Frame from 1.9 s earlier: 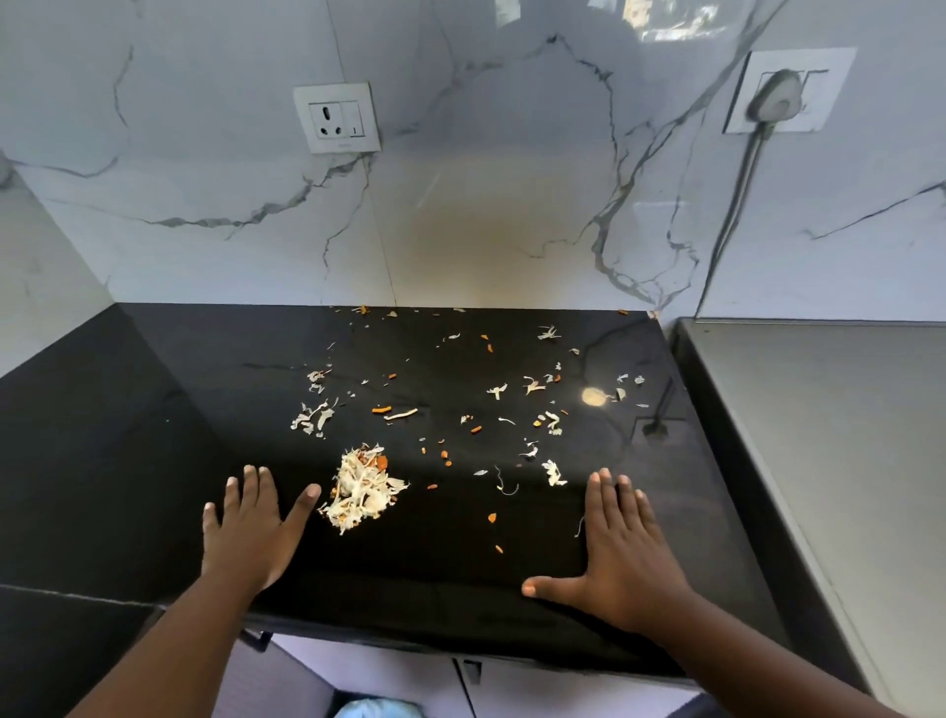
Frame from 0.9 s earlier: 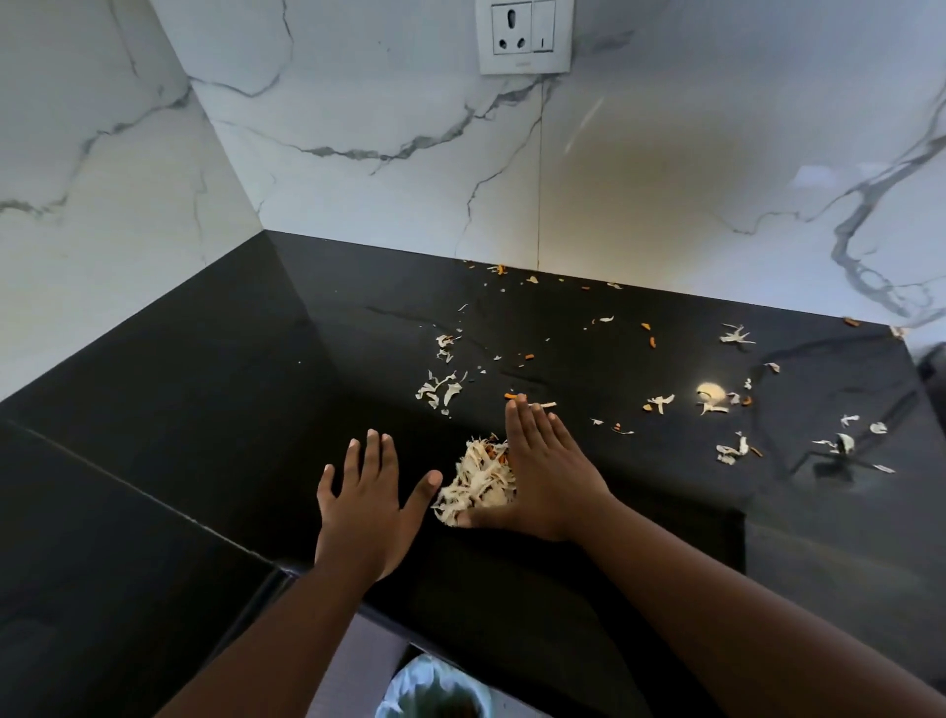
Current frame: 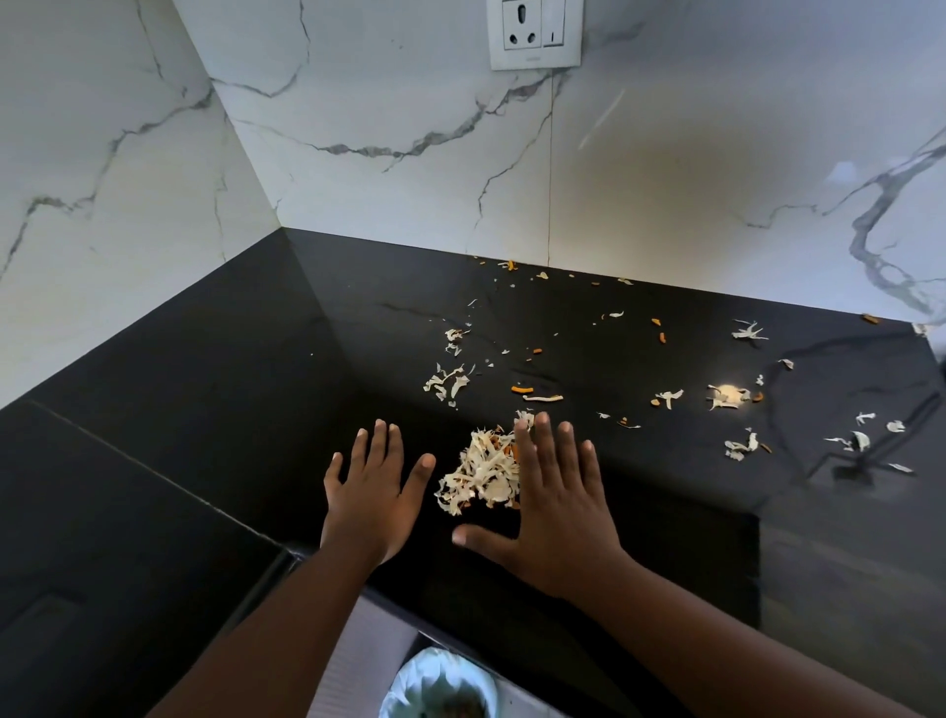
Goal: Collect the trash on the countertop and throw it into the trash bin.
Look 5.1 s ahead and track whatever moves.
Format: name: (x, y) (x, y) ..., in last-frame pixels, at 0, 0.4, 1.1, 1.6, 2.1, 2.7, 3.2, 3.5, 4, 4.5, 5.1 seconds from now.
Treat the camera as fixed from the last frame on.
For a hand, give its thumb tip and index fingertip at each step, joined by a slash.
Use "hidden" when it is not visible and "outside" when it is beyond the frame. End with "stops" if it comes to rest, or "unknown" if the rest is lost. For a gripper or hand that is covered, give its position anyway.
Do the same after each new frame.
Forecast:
shredded cabbage and carrot scraps: (485, 471) (490, 472) (498, 467) (498, 467) (498, 467) (498, 467) (498, 467) (498, 467) (503, 465) (497, 462) (516, 465)
left hand: (423, 456)/(393, 421) (424, 456)/(396, 421) (417, 452)/(372, 418) (461, 468)/(384, 443) (465, 467)/(387, 439) (488, 479)/(391, 439) (490, 478)/(389, 437) (491, 480)/(390, 436) (486, 477)/(391, 437) (485, 475)/(391, 437) (410, 424)/(397, 411)
right hand: (458, 530)/(528, 414) (496, 449)/(535, 376) (800, 476)/(876, 418) (791, 464)/(864, 386) (645, 493)/(636, 374) (650, 333)/(670, 310) (652, 331)/(682, 307) (571, 354)/(579, 321) (587, 438)/(579, 361) (487, 504)/(538, 386) (600, 381)/(586, 394)

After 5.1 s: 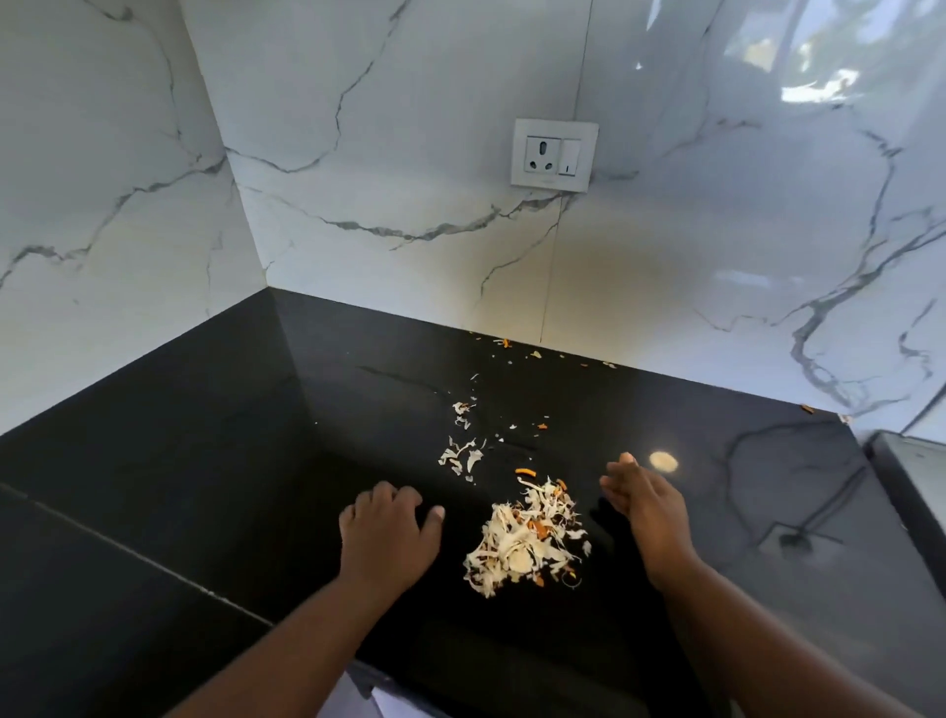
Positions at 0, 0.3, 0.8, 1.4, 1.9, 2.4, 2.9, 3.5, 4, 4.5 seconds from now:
left hand: (440, 500)/(420, 486) (417, 439)/(396, 412) (411, 430)/(370, 404) (411, 429)/(373, 401) (415, 422)/(373, 398) (416, 418)/(375, 396) (415, 415)/(376, 395) (414, 416)/(377, 396) (413, 418)/(377, 397) (408, 423)/(374, 399)
right hand: (620, 460)/(604, 471) (596, 434)/(611, 419) (582, 378)/(585, 356) (549, 387)/(533, 365) (517, 407)/(492, 380) (465, 359)/(459, 335) (445, 345)/(440, 328) (459, 352)/(452, 356) (491, 369)/(482, 348) (462, 384)/(449, 366)

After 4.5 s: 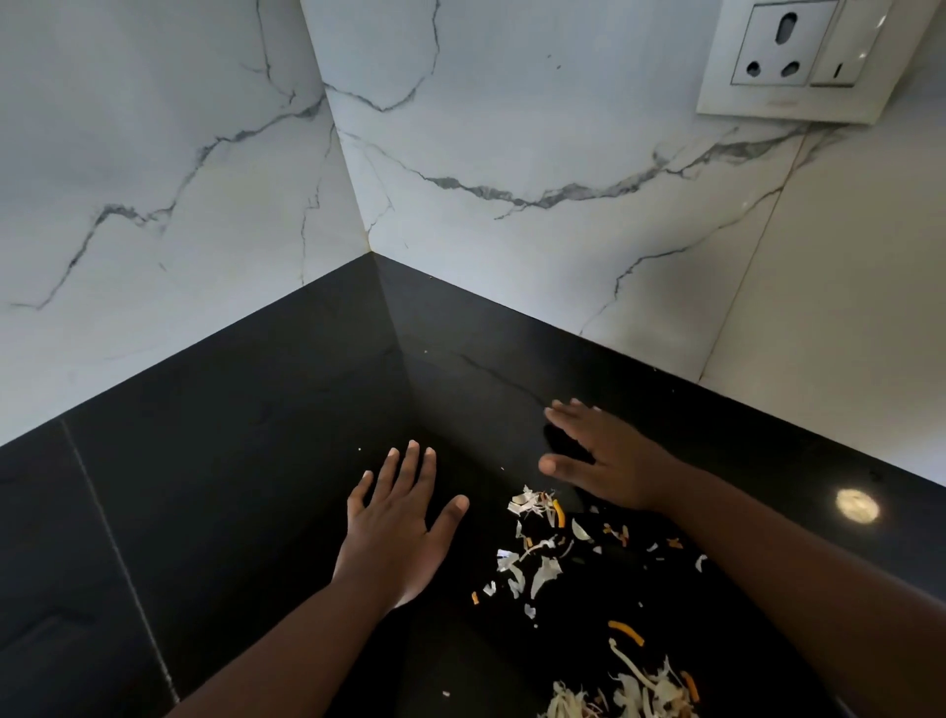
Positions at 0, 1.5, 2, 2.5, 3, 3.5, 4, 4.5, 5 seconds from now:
shredded cabbage and carrot scraps: (628, 696) (628, 696) (629, 717) outside outside outside outside outside outside
left hand: (459, 495)/(428, 439) (214, 473)/(193, 430) (212, 474)/(194, 432) (198, 472)/(191, 425) (211, 471)/(190, 427) (212, 475)/(197, 435) (254, 510)/(218, 479) (485, 659)/(448, 576) (519, 688)/(486, 591)
right hand: (543, 464)/(542, 407) (257, 456)/(328, 408) (365, 535)/(508, 505) (303, 387)/(374, 341) (382, 388)/(476, 376) (365, 575)/(536, 543) (595, 679)/(587, 599) outside outside

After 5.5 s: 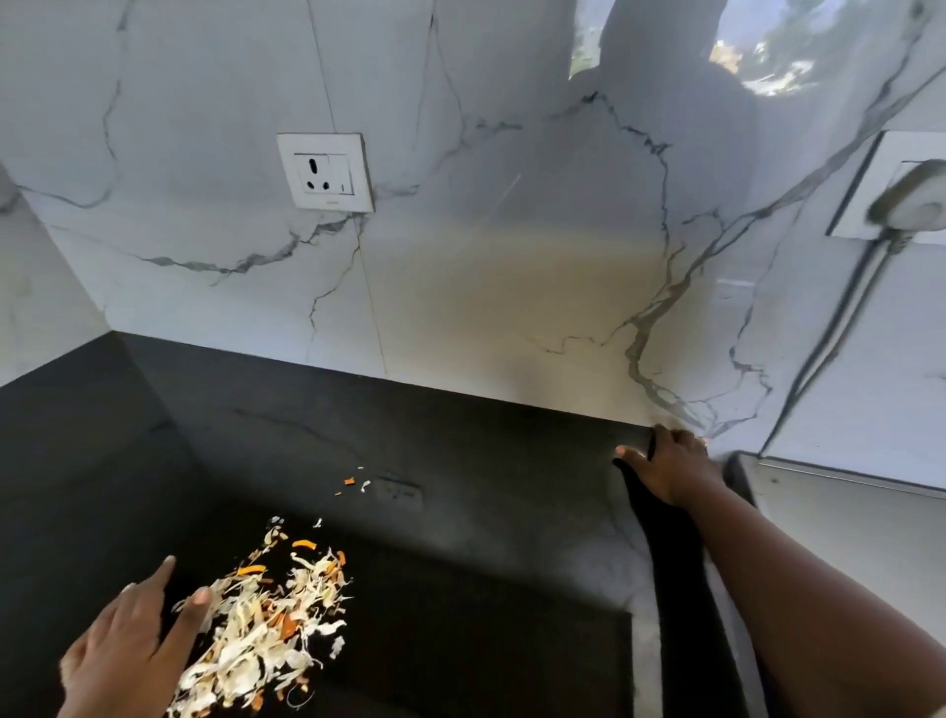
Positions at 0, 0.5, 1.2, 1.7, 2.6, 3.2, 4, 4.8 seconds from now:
shredded cabbage and carrot scraps: (266, 634) (266, 634) (247, 650) (233, 673) (175, 676) (215, 658) (193, 681) (140, 681)
left hand: (203, 584)/(166, 553) (202, 592)/(174, 550) (186, 591)/(184, 546) (177, 592)/(195, 552) (94, 646)/(169, 563) (195, 633)/(201, 551) (186, 637)/(216, 559) (19, 676)/(147, 585)
right hand: (617, 447)/(659, 430) (469, 473)/(501, 442) (220, 621)/(233, 528) (263, 659)/(283, 558) outside/(271, 555) (228, 529)/(307, 459) outside/(215, 591) (127, 699)/(186, 612)

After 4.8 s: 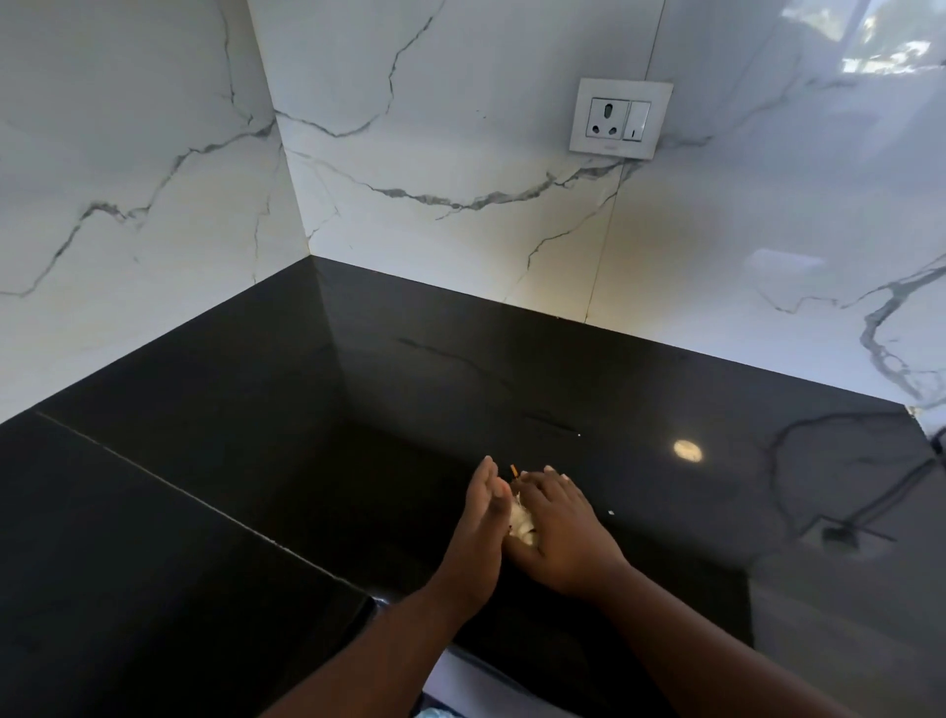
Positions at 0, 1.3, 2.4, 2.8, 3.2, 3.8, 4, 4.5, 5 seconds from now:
shredded cabbage and carrot scraps: (520, 518) (566, 477) outside (542, 533) (542, 533) (542, 533) (547, 532) (573, 533) (576, 539)
left hand: (512, 485)/(491, 453) (354, 668)/(425, 616) outside outside (437, 620)/(477, 622) (482, 520)/(434, 454) (523, 514)/(485, 443) (571, 495)/(535, 444) (610, 578)/(559, 463)
right hand: (498, 533)/(506, 481) (570, 494)/(563, 523) outside outside (558, 652)/(553, 640) (579, 622)/(664, 532) (562, 585)/(639, 495) (561, 480)/(589, 418) (557, 477)/(541, 446)

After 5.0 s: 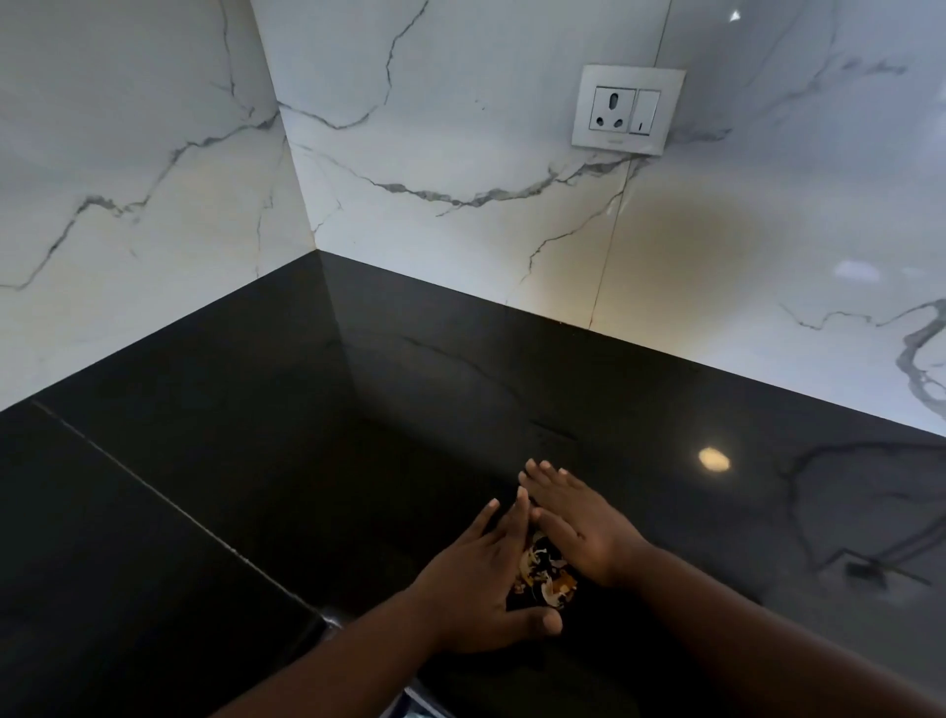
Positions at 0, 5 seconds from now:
shredded cabbage and carrot scraps: (542, 574) outside
left hand: (568, 626)/(531, 489) outside
right hand: (529, 505)/(521, 466) outside

